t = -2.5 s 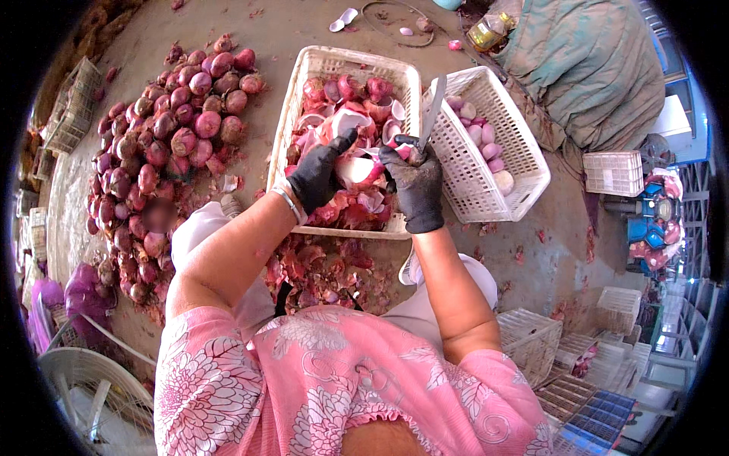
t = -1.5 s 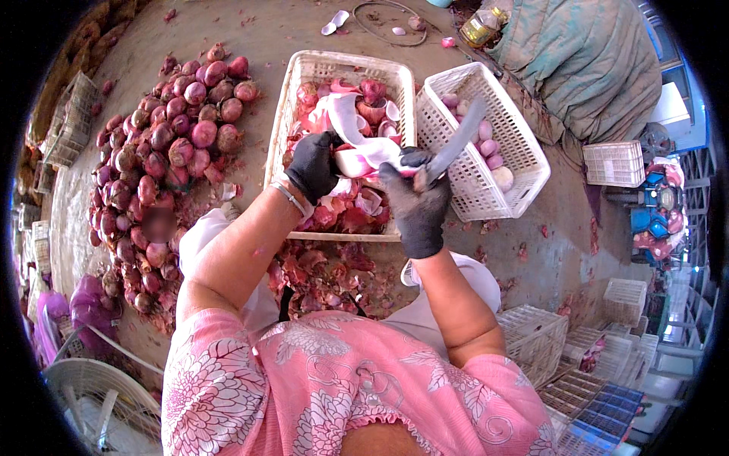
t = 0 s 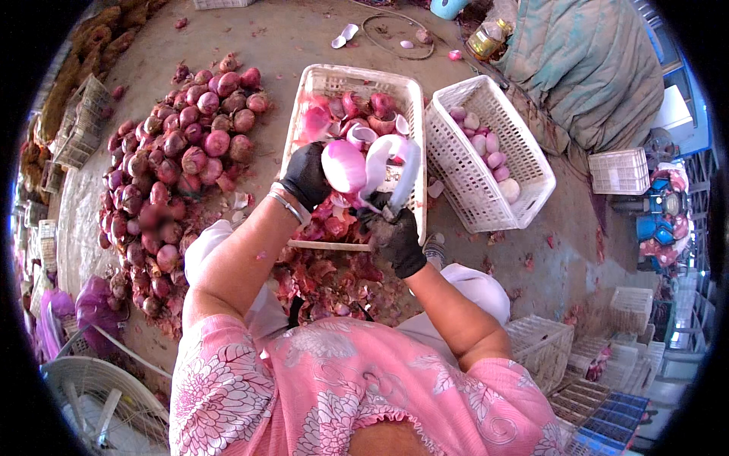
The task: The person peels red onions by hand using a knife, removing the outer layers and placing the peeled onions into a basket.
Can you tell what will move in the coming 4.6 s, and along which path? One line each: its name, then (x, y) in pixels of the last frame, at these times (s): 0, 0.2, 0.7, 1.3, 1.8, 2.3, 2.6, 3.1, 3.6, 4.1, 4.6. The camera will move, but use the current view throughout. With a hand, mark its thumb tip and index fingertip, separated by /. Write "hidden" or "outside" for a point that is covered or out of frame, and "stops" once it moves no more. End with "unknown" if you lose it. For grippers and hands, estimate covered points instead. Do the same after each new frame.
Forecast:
knife: (403, 182) (390, 178) (380, 155) (442, 165) (494, 166) (375, 219) (384, 218) (379, 220) (365, 205) (308, 283) (308, 256)
pale peeled onion: (343, 165) (339, 168) (359, 177) (405, 163) (494, 197) hidden hidden hidden hidden hidden hidden
red onion: hidden hidden hidden hidden (198, 303) (198, 303) (208, 295) (218, 293) (133, 310) (265, 265) (299, 249)
left hand: (349, 175)/(347, 159) (353, 181)/(353, 167) (348, 188)/(348, 177) (345, 223)/(342, 219) (360, 203)/(367, 182) (156, 291)/(154, 293) (212, 302)/(199, 293) (224, 293)/(213, 288) (115, 315)/(129, 285) (230, 245)/(267, 242) (273, 232)/(300, 229)
right hand: (361, 213)/(365, 199) (363, 212)/(365, 203) (361, 196)/(370, 176) (425, 167)/(413, 167) (473, 160)/(460, 150) (375, 229)/(378, 224) (380, 227)/(385, 225) (380, 233)/(384, 231) (362, 223)/(361, 219) (325, 297)/(330, 286) (335, 279)/(335, 263)

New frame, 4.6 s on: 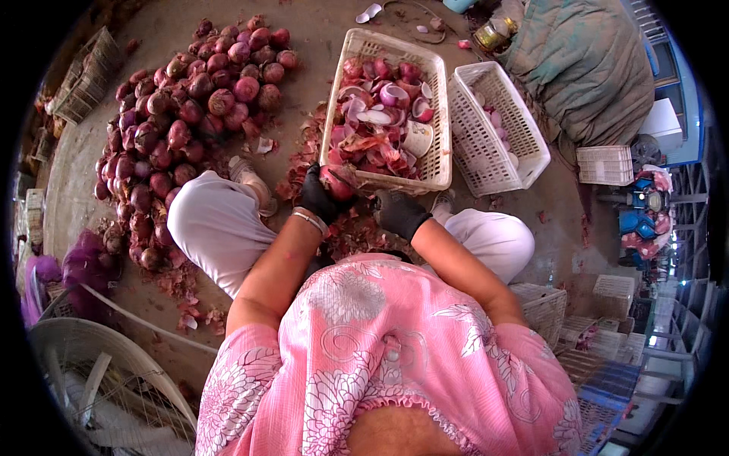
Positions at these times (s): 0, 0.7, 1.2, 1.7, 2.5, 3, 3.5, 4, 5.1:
knife: (351, 186) (351, 184) (349, 189) (356, 161) (391, 153) (402, 151) (405, 153) (394, 154) (343, 143)
pinkish red onion: (174, 199) (174, 199) (174, 199) (174, 199) (174, 199) (180, 199) (195, 205) (205, 207) (333, 177)
left hand: (316, 162)/(344, 161) (317, 162)/(338, 160) (314, 162)/(339, 157) (344, 156)/(358, 153) (117, 188)/(121, 183) (187, 203)/(171, 195) (207, 212)/(187, 197) (202, 204)/(203, 203) (321, 145)/(350, 154)
right hand: (377, 208)/(376, 194) (365, 204)/(368, 199) (362, 212)/(366, 207) (370, 207)/(360, 202) (387, 168)/(391, 168) (395, 176)/(396, 177) (397, 179)/(397, 177) (388, 178)/(390, 178) (354, 175)/(351, 158)

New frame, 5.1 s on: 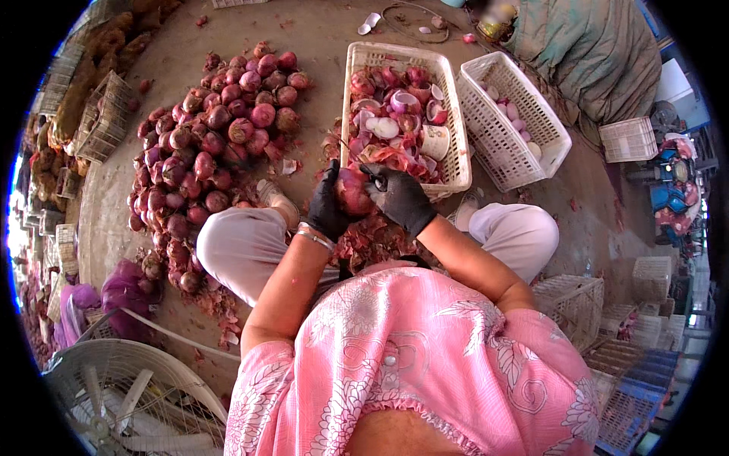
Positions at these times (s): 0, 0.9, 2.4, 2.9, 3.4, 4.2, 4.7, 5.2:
knife: (355, 157) (367, 184) (416, 149) (418, 162) (425, 168) (410, 160) (371, 204) (371, 200)
pinkish red onion: (353, 190) (365, 194) (369, 142) (380, 79) stops
red onion with flaky skin: (234, 213) (234, 213) (234, 213) (234, 213) (246, 209) (220, 233) (296, 186) (360, 195)
left hand: (335, 162)/(364, 167) (335, 166)/(359, 164) (313, 148)/(351, 136) (154, 193)/(160, 185) (253, 216)/(251, 205) (204, 241)/(216, 225) (258, 166)/(294, 156) (338, 170)/(364, 177)
right hand: (370, 187)/(365, 171) (389, 215)/(389, 209) (402, 174)/(389, 177) (415, 178)/(419, 177) (423, 190)/(426, 188) (406, 179)/(410, 178) (397, 219)/(392, 209) (396, 219)/(397, 209)

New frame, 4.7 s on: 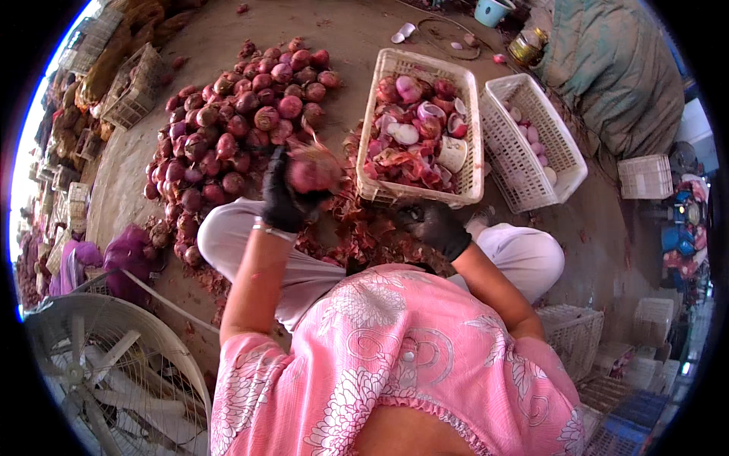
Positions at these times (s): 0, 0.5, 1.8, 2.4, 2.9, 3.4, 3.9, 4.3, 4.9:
knife: (382, 202) (383, 200) (411, 186) (421, 171) (413, 141) (380, 197) (387, 195) (389, 184) (379, 186)
red onion with flaky skin: (312, 171) (373, 193) (402, 189) (407, 182) (381, 174) (370, 186) (373, 186) (379, 187) (370, 186)
left hand: (280, 148)/(315, 145) (355, 166)/(379, 175) (380, 183)/(371, 165) (386, 156)/(394, 165) (355, 159)/(374, 160) stops
right hand: (405, 220)/(402, 210) (405, 221)/(407, 212) (427, 214)/(420, 211) (437, 192)/(431, 181) (400, 174)/(400, 179) (393, 203)/(396, 198) (405, 210)/(407, 204) (412, 207)/(415, 205) (395, 216)/(394, 209)

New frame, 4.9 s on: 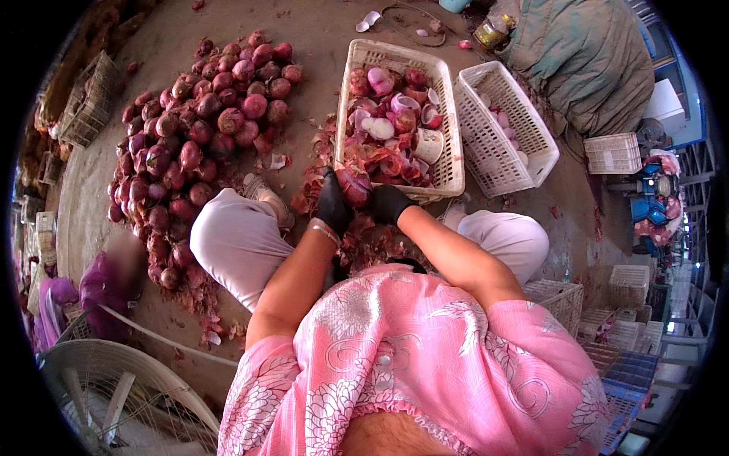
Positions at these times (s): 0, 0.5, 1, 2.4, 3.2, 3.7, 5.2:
knife: (359, 185) (390, 178) (416, 171) hidden (438, 161) (468, 166) (450, 168)
red onion with flaky skin: (353, 187) (375, 184) (367, 170) (396, 195) (404, 184) (439, 164) (424, 186)
left hand: (334, 166)/(354, 164) (363, 170)/(379, 165) (349, 151)/(374, 149) (385, 176)/(396, 175) (366, 170)/(384, 178) (405, 123)/(414, 131) (427, 181)/(413, 141)
right hand: (378, 214)/(376, 207) (406, 196)/(405, 190) (434, 214)/(430, 210) (410, 198)/(408, 193) (418, 177)/(407, 176) (450, 169)/(445, 173) (444, 181)/(425, 179)

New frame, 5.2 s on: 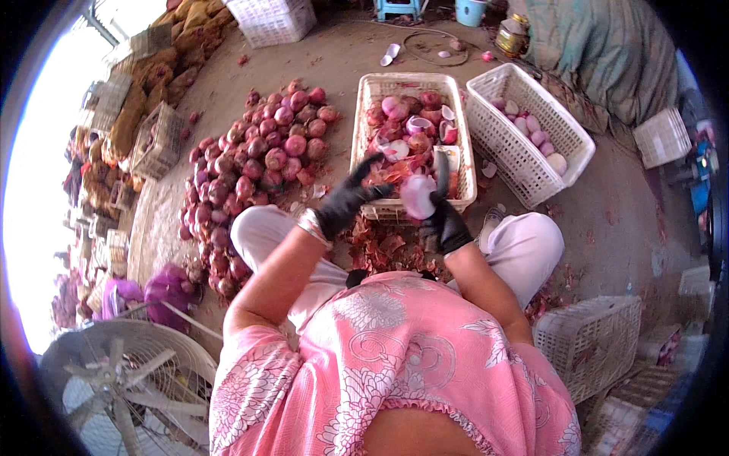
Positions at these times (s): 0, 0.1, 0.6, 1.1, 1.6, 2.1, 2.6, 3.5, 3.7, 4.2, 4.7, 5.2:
knife: (442, 176) (477, 162) (431, 157) (421, 173) (412, 187) (397, 165) (358, 151) (382, 219) (375, 213) (351, 199) (403, 184) hidden
red onion with flaky skin: (418, 196) (443, 173) hidden hidden hidden hidden hidden hidden hidden hidden hidden hidden
dark red onion: (232, 265) (232, 265) (232, 265) (237, 262) (234, 238) (232, 203) (338, 196) (356, 208) (355, 210) (354, 206) (361, 192) (359, 214)
left hand: (389, 186)/(383, 155) (308, 158)/(310, 134) (228, 283)/(230, 283) (244, 264)/(232, 264) (247, 237)/(236, 232) (221, 194)/(206, 186) (330, 168)/(337, 159) (369, 217)/(367, 208) (368, 220)/(365, 209) (362, 211)/(365, 201) (358, 204)/(364, 178) (348, 197)/(369, 200)
right hand: (435, 189)/(421, 190) (463, 172)/(454, 173) (425, 181)/(425, 180) (441, 207)/(441, 207) (416, 202)/(423, 205) (397, 191)/(403, 193) (355, 174)/(348, 179) (399, 234)/(401, 229) (383, 231)/(386, 225) (374, 223)/(378, 217) (394, 217)/(388, 225) (372, 212)/(370, 205)

